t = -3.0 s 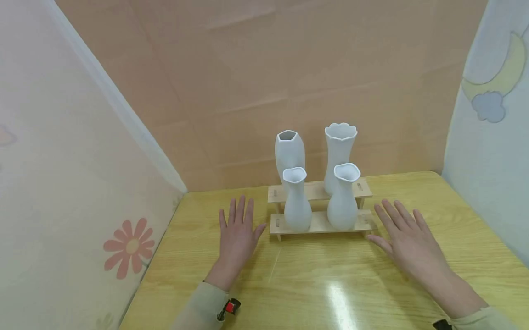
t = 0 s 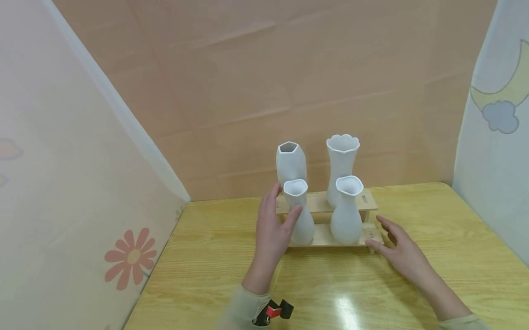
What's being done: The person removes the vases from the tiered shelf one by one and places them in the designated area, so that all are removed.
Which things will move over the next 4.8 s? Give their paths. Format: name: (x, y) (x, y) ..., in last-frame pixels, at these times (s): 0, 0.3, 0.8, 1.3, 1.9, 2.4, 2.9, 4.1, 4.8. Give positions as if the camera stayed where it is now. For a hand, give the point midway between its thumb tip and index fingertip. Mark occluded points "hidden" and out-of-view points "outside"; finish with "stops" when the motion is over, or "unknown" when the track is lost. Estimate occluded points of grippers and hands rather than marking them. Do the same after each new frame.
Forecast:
small white narrow-necked vase: (300, 215) (300, 215) (301, 216) (301, 216) (301, 216) (301, 216) (299, 216) (257, 217) (245, 210)
left hand: (295, 195) (297, 196) (301, 199) (304, 201) (304, 201) (304, 202) (302, 203) (256, 203) (242, 198)

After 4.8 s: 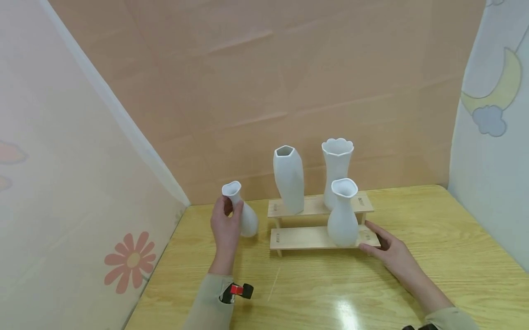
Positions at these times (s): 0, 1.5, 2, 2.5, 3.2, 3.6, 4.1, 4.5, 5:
left hand: (240, 201) (249, 195) (241, 194) (251, 195) (301, 197) (324, 198) (345, 198) (351, 198) (355, 203)

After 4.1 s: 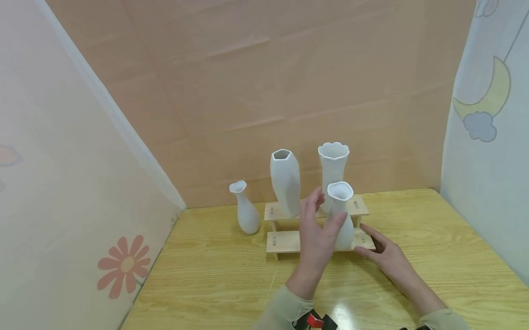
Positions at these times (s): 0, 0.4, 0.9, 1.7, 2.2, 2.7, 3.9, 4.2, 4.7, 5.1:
white bulbous vase with wavy flared rim: (341, 219) (342, 220) (343, 220) (343, 221) (340, 222) (318, 228) (237, 234) (231, 230) (225, 223) (224, 217)
left hand: (341, 201) (346, 201) (351, 206) (349, 206) (347, 209) (324, 215) (235, 221) (227, 219) (220, 212) (219, 206)

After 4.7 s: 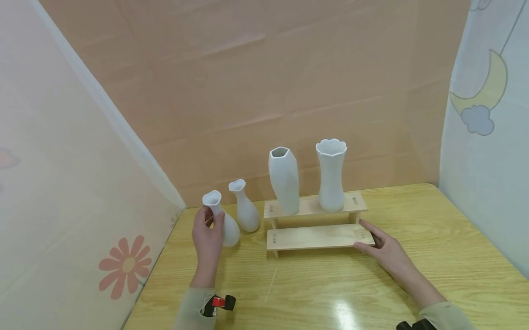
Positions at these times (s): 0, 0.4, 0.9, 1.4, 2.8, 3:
white bulbous vase with wavy flared rim: (225, 222) (224, 216) (224, 213) (225, 213) (223, 208) (223, 208)
left hand: (220, 211) (218, 205) (219, 202) (220, 202) (221, 196) (233, 191)

